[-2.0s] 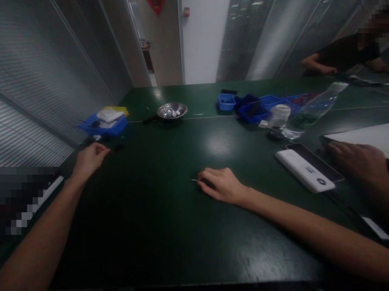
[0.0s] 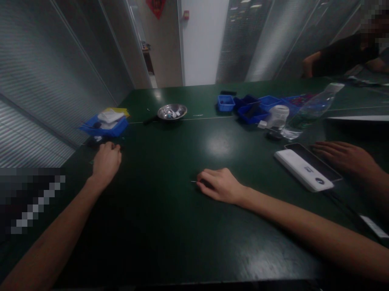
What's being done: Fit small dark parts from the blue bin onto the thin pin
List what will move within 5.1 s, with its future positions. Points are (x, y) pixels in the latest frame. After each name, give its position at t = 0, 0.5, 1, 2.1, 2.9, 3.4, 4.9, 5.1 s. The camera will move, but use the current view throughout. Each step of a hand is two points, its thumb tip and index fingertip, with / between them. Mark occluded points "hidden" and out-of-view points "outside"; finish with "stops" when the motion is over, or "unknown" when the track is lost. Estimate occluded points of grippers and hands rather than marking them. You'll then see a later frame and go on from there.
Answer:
small black plastic part: (129, 150) (142, 152) (156, 155) (183, 184) (138, 152) (124, 150) stops
left hand: (122, 154)/(121, 151) (122, 152)/(120, 149) (152, 159)/(155, 156) (188, 190)/(195, 176) (135, 155)/(136, 146) (116, 158)/(114, 153) (127, 151)/(123, 147) (126, 151)/(121, 147)

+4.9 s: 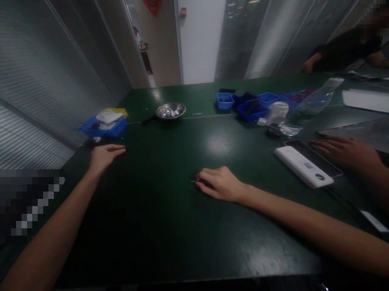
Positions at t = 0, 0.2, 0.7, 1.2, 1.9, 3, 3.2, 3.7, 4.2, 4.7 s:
small black plastic part: (124, 150) (124, 150) (124, 150) (123, 150) (123, 150) (155, 160) (183, 178) (183, 181) stops
left hand: (126, 151)/(122, 148) (126, 151)/(120, 148) (125, 151)/(122, 148) (122, 151)/(121, 146) (122, 152)/(122, 147) (154, 162)/(155, 157) (179, 178)/(183, 173) (182, 186)/(188, 179) (182, 183)/(189, 181) (183, 186)/(187, 182)

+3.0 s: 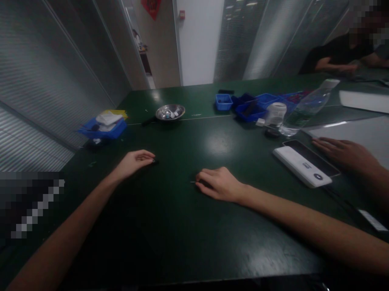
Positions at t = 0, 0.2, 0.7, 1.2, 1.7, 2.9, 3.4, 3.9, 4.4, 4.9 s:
small black plastic part: (154, 162) (182, 180) (182, 182) (185, 183) (184, 184) (184, 185) (184, 185) (185, 185) stops
left hand: (154, 163)/(154, 158) (178, 179)/(182, 174) (182, 188)/(187, 180) (181, 184)/(189, 182) (183, 188)/(187, 183) (185, 190)/(187, 186) (187, 191)/(188, 187) (187, 191)/(188, 186) (189, 191)/(189, 187) (191, 193)/(191, 189)

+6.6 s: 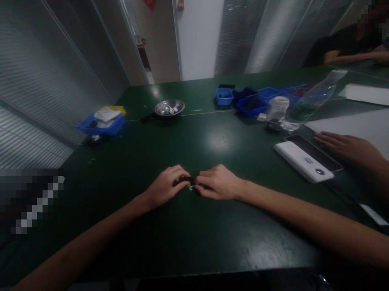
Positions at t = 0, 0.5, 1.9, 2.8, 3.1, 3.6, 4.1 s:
small black plastic part: (186, 179) (184, 180) (119, 148) stops
thin metal pin tool: (193, 185) (194, 176) stops
left hand: (187, 184)/(190, 180) (184, 184)/(188, 180) (113, 150)/(113, 145) (115, 147)/(112, 144) (122, 148)/(119, 145) stops
right hand: (199, 189)/(199, 187) (201, 180)/(200, 178) stops

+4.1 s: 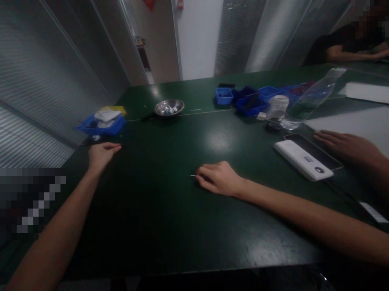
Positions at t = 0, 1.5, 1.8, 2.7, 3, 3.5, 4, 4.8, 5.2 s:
small black plastic part: (120, 149) hidden (118, 144) (141, 148) (176, 170) (182, 175) (183, 177) (183, 180) (185, 180)
left hand: (121, 148)/(117, 146) (121, 149)/(120, 149) (118, 149)/(117, 141) (138, 151)/(142, 149) (172, 174)/(181, 166) (182, 179)/(186, 176) (182, 179)/(187, 177) (186, 185)/(186, 181) (188, 185)/(189, 183)

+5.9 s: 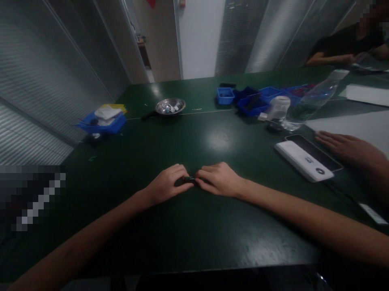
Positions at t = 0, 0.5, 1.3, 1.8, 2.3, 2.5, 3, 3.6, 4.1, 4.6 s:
small black plastic part: (186, 180) (185, 180) (168, 169) (154, 155) (127, 147) stops
thin metal pin tool: (193, 179) (197, 169) stops
left hand: (191, 186)/(188, 183) (188, 185)/(188, 180) (167, 174)/(172, 170) (153, 162)/(156, 156) (122, 148)/(123, 143) (119, 148)/(120, 142) (119, 146)/(118, 144) (127, 146)/(124, 143) (129, 149)/(126, 146) (128, 149)/(127, 146)
right hand: (199, 182)/(199, 181) (201, 173)/(203, 172) stops

